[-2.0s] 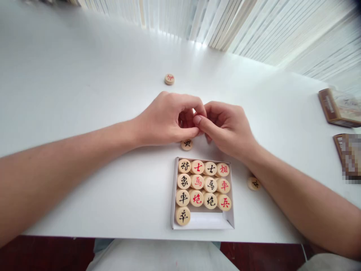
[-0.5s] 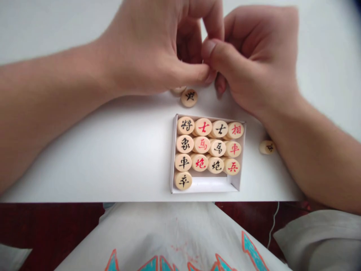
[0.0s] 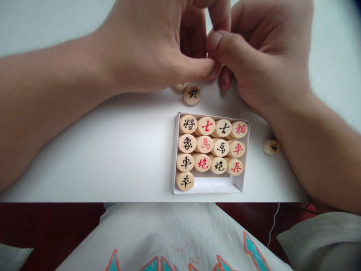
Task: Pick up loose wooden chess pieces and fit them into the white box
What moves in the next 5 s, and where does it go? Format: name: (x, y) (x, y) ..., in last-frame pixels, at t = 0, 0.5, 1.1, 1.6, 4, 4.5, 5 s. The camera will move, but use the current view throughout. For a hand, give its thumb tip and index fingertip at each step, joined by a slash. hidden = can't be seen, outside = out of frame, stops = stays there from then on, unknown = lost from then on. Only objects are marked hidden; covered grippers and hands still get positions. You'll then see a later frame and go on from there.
left hand: (214, 69)/(220, 39) (219, 60)/(213, 51) (217, 62)/(213, 57) (213, 67)/(214, 58) unknown
right hand: (208, 41)/(221, 59) (201, 43)/(215, 62) (201, 50)/(213, 61) (206, 47)/(211, 63) (211, 37)/(226, 54) (217, 37)/(231, 62) (207, 43)/(218, 62)

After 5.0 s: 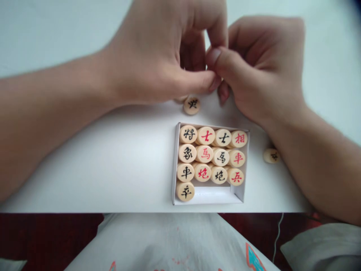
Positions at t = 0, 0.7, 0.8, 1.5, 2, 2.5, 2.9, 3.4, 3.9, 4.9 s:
round wooden chess piece with red character: hidden hidden hidden hidden (206, 66) (211, 64) (213, 44) (210, 57) (208, 57) (220, 195)
left hand: (221, 87)/(217, 67) (204, 82)/(213, 78) (204, 81)/(213, 77) (205, 81)/(214, 77) (210, 76)/(220, 68) (210, 71)/(220, 60) (229, 33)/(214, 52) (218, 29)/(201, 73) (215, 33)/(197, 73) (212, 32)/(205, 69)
right hand: (207, 58)/(217, 76) (198, 64)/(207, 79) (197, 65)/(208, 78) (197, 65)/(207, 78) (205, 68)/(211, 63) (206, 72)/(212, 55) (214, 34)/(216, 27) (214, 40)/(212, 46) (196, 70)/(208, 47) (221, 203)/(216, 190)

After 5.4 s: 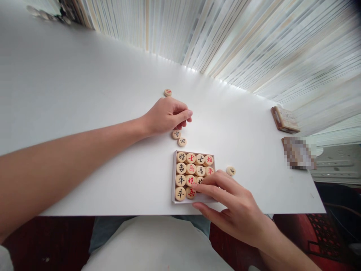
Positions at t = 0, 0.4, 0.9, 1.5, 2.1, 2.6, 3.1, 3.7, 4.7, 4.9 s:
round wooden chess piece with red character: (168, 93) (168, 93) (166, 94) (165, 96) (174, 99) (182, 102) (184, 107) stops
left hand: (192, 115)/(189, 125) (189, 105)/(187, 118) (172, 94)/(172, 96) (164, 92)/(164, 82) (175, 97)/(172, 95) (189, 99)/(185, 97) (190, 101)/(187, 102) (189, 102)/(187, 100) (192, 112)/(187, 108) (191, 108)/(187, 104)
right hand: (200, 202)/(194, 191) (202, 207)/(192, 200) (198, 120)/(194, 118) (179, 116)/(176, 104) (186, 107)/(185, 103) (185, 103)/(183, 108) (185, 103)/(181, 106) (184, 104)/(183, 103) (183, 107)/(183, 109) (185, 106)/(181, 104)

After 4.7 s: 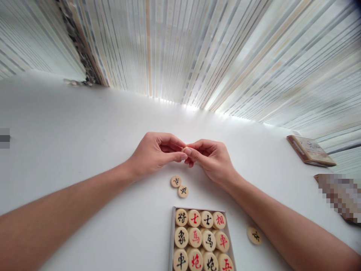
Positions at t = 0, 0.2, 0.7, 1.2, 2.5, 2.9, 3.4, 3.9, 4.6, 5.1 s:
left hand: (193, 158)/(188, 151) (192, 154)/(188, 147) (190, 154)/(186, 146) (190, 149)/(187, 140) (189, 157)/(190, 143) (189, 161)/(197, 151) (192, 155)/(194, 149) (191, 151)/(192, 151) (192, 154)/(192, 144) (189, 151)/(187, 146)
right hand: (183, 154)/(184, 152) (184, 153)/(182, 147) (182, 156)/(187, 147) (183, 153)/(185, 140) (185, 149)/(185, 155) (182, 155)/(188, 159) (184, 157)/(185, 156) (182, 154)/(185, 158) (186, 153)/(184, 148) (186, 148)/(183, 146)

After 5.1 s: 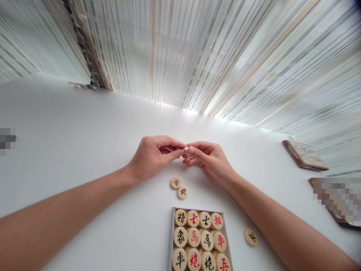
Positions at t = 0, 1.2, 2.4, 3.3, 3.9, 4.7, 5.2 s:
round wooden chess piece with red character: (186, 150) (185, 153) (221, 245) outside outside stops
left hand: (189, 154)/(187, 148) (184, 151)/(183, 144) (183, 150)/(186, 151) (183, 152)/(186, 150) (183, 154)/(185, 154) (164, 130)/(164, 143) (165, 133)/(165, 145)
right hand: (186, 151)/(183, 149) (183, 159)/(182, 149) (224, 261)/(222, 248) outside (226, 260)/(214, 254) (182, 192)/(187, 184) (185, 203)/(187, 191)

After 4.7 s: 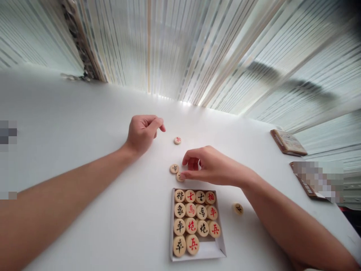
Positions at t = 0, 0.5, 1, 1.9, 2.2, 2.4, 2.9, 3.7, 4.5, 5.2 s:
round wooden chess piece with black character: (180, 177) (181, 177) (185, 163) (186, 147) (186, 148) (186, 147) (186, 146) (185, 145) (185, 143) (185, 142)
left hand: (161, 122)/(162, 133) (163, 124)/(163, 135) (170, 131)/(169, 143) (187, 150)/(185, 151) (186, 151)/(185, 149) (185, 152)/(188, 150) (187, 152)/(187, 149) (188, 152)/(187, 145) (185, 145)/(184, 143) (184, 146)/(186, 140)
right hand: (180, 176)/(184, 170) (182, 185)/(184, 176) (185, 169)/(186, 164) (181, 153)/(185, 148) (183, 146)/(183, 146) (183, 149)/(184, 146) (183, 151)/(182, 143) (184, 149)/(183, 143) (183, 151)/(184, 141) (186, 141)/(184, 137)

